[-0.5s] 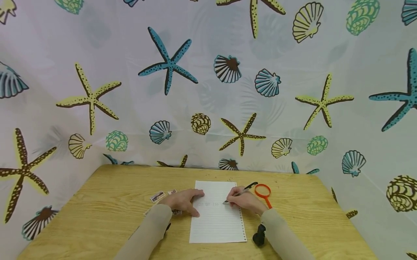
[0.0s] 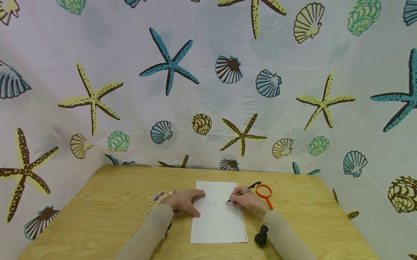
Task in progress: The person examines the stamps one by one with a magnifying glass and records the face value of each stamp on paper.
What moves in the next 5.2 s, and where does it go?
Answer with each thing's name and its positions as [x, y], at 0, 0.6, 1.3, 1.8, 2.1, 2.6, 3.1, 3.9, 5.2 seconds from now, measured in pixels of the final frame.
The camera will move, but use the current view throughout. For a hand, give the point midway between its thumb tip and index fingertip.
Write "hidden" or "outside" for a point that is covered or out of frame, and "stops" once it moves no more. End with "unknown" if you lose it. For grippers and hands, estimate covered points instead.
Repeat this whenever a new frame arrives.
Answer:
black and silver pen: [244, 192] [245, 192] [244, 193] [243, 193] [245, 192] [252, 191] [251, 199] [252, 203] [251, 204]
right hand: [218, 192] [219, 192] [219, 193] [218, 194] [219, 191] [222, 186] [229, 183] [231, 188] [230, 192]

